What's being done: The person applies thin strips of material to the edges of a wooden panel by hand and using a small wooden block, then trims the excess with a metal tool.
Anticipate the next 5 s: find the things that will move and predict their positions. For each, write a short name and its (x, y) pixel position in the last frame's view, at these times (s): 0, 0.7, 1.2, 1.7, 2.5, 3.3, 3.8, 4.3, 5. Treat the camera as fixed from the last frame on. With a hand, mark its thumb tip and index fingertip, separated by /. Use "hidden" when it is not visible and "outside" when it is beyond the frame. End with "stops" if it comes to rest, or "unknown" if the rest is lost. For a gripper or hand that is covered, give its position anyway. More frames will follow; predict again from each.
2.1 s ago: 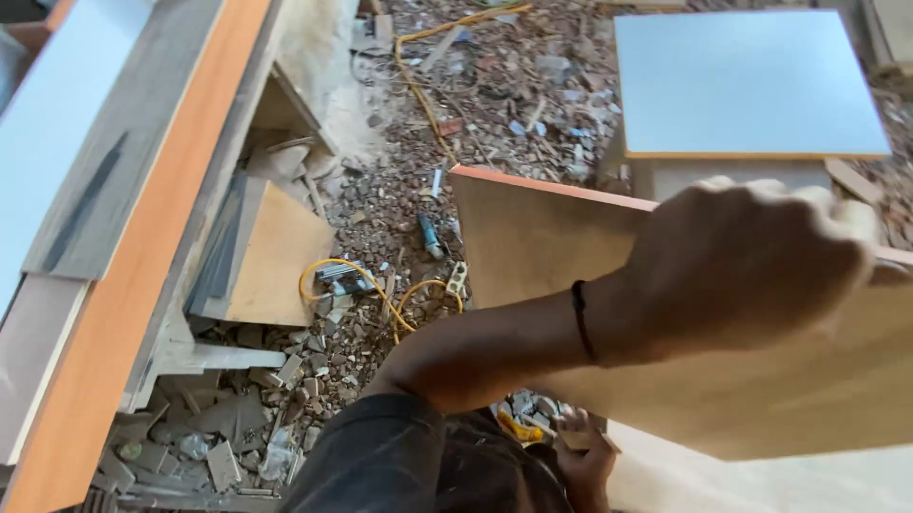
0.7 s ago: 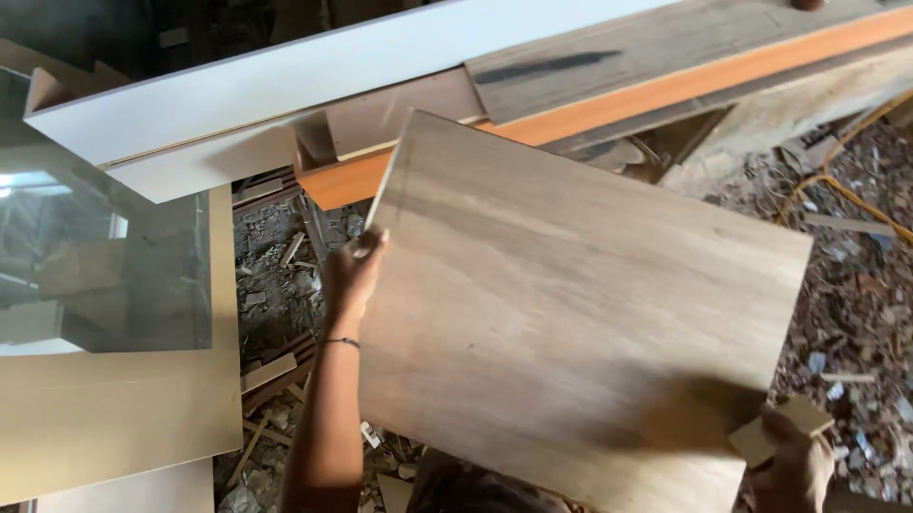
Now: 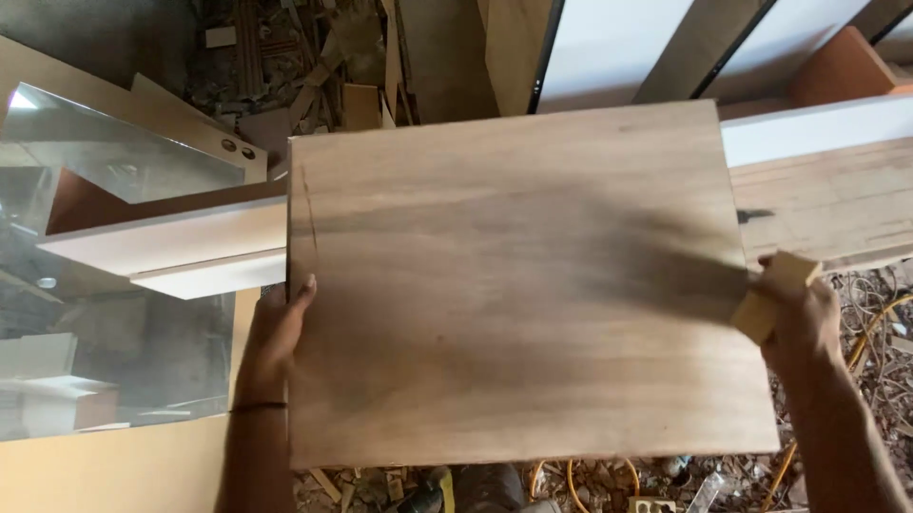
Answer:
large plywood panel with orange edge banding: (521, 292) (510, 251) (551, 164) (622, 44) (635, 4) outside outside hidden hidden
small wooden block: (775, 296) (753, 211) (878, 165) outside outside outside (740, 410) outside outside
left hand: (314, 279)/(316, 291) (306, 243)/(298, 266) (268, 145)/(273, 144) outside outside outside (668, 329)/(676, 327) outside outside
right hand: (757, 282)/(763, 268) (741, 196)/(746, 184) (848, 106)/(871, 86) outside outside (866, 37)/outside (729, 430)/(738, 404) outside outside

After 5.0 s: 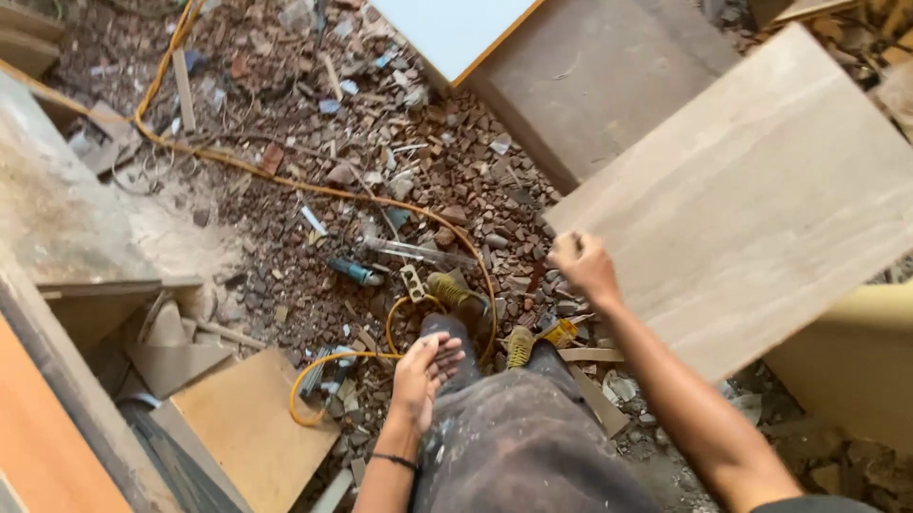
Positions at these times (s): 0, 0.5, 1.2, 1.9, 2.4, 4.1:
small wooden block: (575, 245) (588, 128) hidden hidden hidden hidden
left hand: (430, 339)/(447, 335) (315, 323)/(331, 315) (242, 242)/(256, 237) (21, 153)/(32, 152) outside outside
right hand: (553, 245)/(568, 237) (565, 149)/(600, 123) (294, 171)/(290, 163) (31, 55)/(31, 57) outside outside

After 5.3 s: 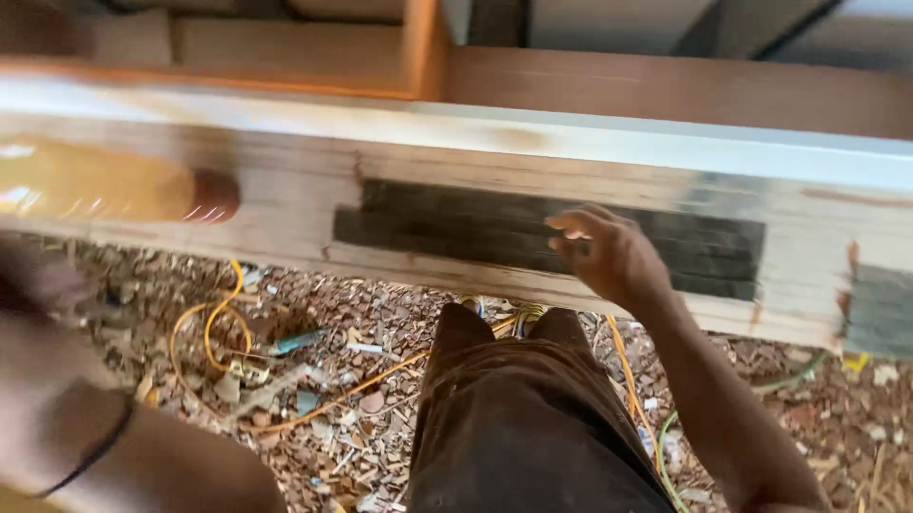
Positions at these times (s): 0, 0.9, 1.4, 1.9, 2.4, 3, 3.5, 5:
wide dark laminate strip: hidden (250, 329) (239, 325) (251, 343) hidden hidden hidden (874, 436)
narrow dark laminate strip: hidden hidden hidden hidden hidden (836, 364) (623, 397) outside
left hand: outside (386, 248)/(373, 191) (378, 238)/(369, 190) (385, 233)/(370, 184) (574, 248)/(583, 237) outside (627, 426)/(641, 378) (901, 448)/(886, 432)
right hand: (555, 244)/(554, 228) (387, 192)/(387, 176) (432, 197)/(435, 190) (889, 271)/(894, 261) outside (743, 402)/(765, 394) (629, 442)/(639, 431) outside

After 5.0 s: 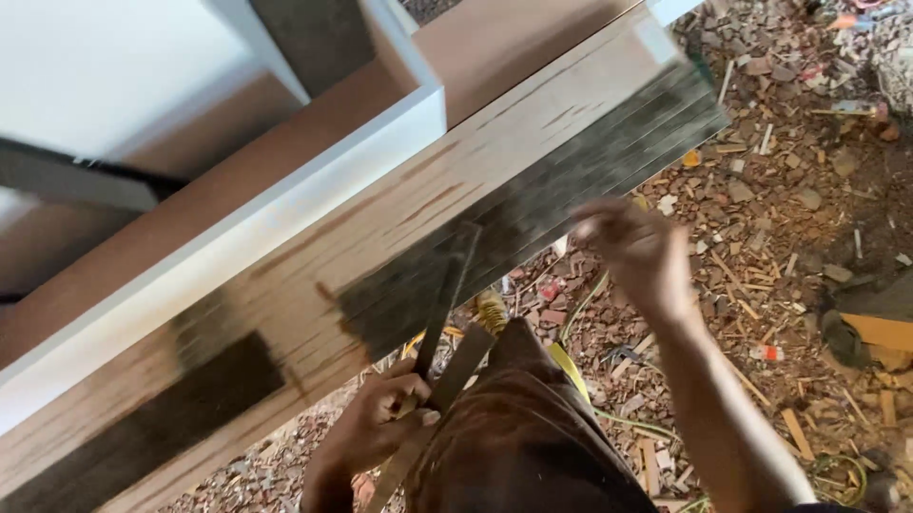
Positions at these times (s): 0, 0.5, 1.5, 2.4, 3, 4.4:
wide dark laminate strip: (425, 420) (434, 382) (408, 419) (407, 425) (407, 433) outside
narrow dark laminate strip: (448, 296) (419, 264) (374, 301) (368, 308) (365, 309) outside
long dark laminate strip: (556, 228) (556, 228) (556, 228) (578, 219) (589, 205) (443, 339)
left hand: (437, 420)/(427, 412) (439, 371)/(434, 375) (408, 396)/(405, 391) (407, 398)/(404, 400) (405, 397)/(406, 401) outside
right hand: (599, 228)/(582, 219) (703, 144)/(727, 114) (720, 107)/(735, 102) (725, 120)/(728, 117) (664, 169)/(668, 181) (307, 430)/(307, 430)

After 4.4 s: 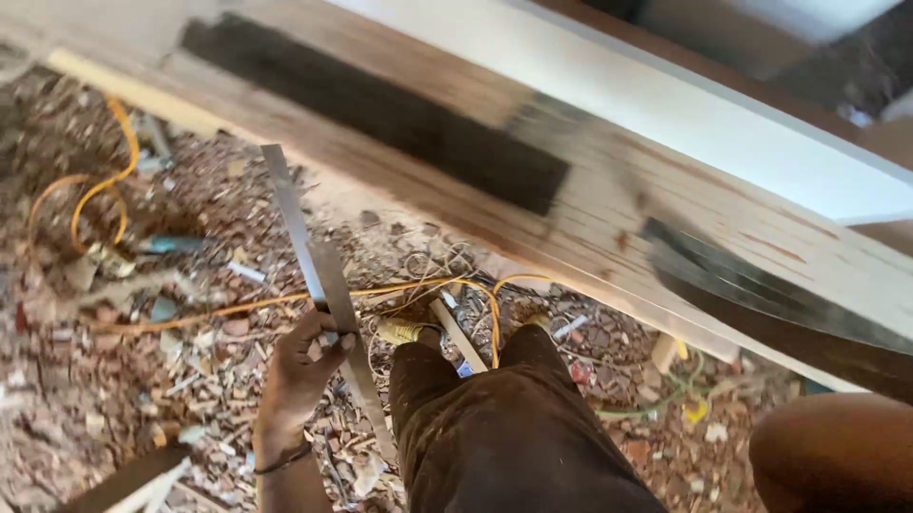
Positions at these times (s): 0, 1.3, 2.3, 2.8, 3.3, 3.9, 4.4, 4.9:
wide dark laminate strip: (357, 363) outside outside outside outside outside outside outside
narrow dark laminate strip: (304, 256) outside outside outside outside outside outside outside
long dark laminate strip: (799, 339) outside outside outside outside outside outside outside
left hand: (353, 344)/(347, 341) outside outside outside outside outside outside outside
right hand: (740, 280)/(755, 282) outside outside outside outside outside outside outside

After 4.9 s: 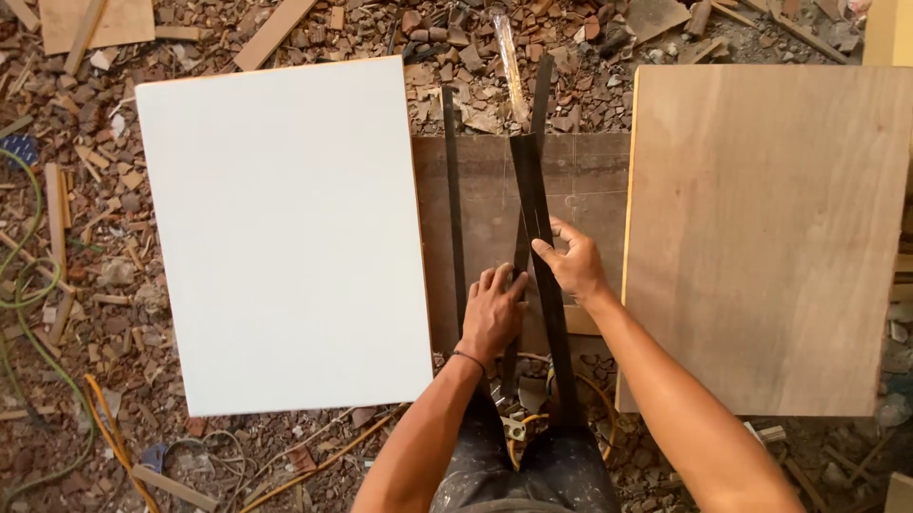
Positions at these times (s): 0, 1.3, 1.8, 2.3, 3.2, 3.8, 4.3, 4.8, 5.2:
wide dark laminate strip: (545, 278) outside outside outside (727, 397) (670, 371) (635, 349) (573, 286) (587, 259)
long dark laminate strip: (526, 235) (518, 213) stops
left hand: (524, 304)/(525, 275) (765, 464)/(760, 460) (820, 477)/(798, 458) (647, 399)/(652, 395) (728, 434)/(719, 427) (666, 434)/(654, 431) (602, 365)/(606, 380) (568, 280)/(563, 293) (561, 263)/(556, 260)
right hand: (536, 243)/(540, 226) (768, 470)/(777, 462) (822, 465)/(839, 446) outside (736, 492)/(732, 457) (671, 465)/(669, 444) (665, 440)/(669, 422) (838, 416)/(824, 380) (590, 304)/(608, 275)

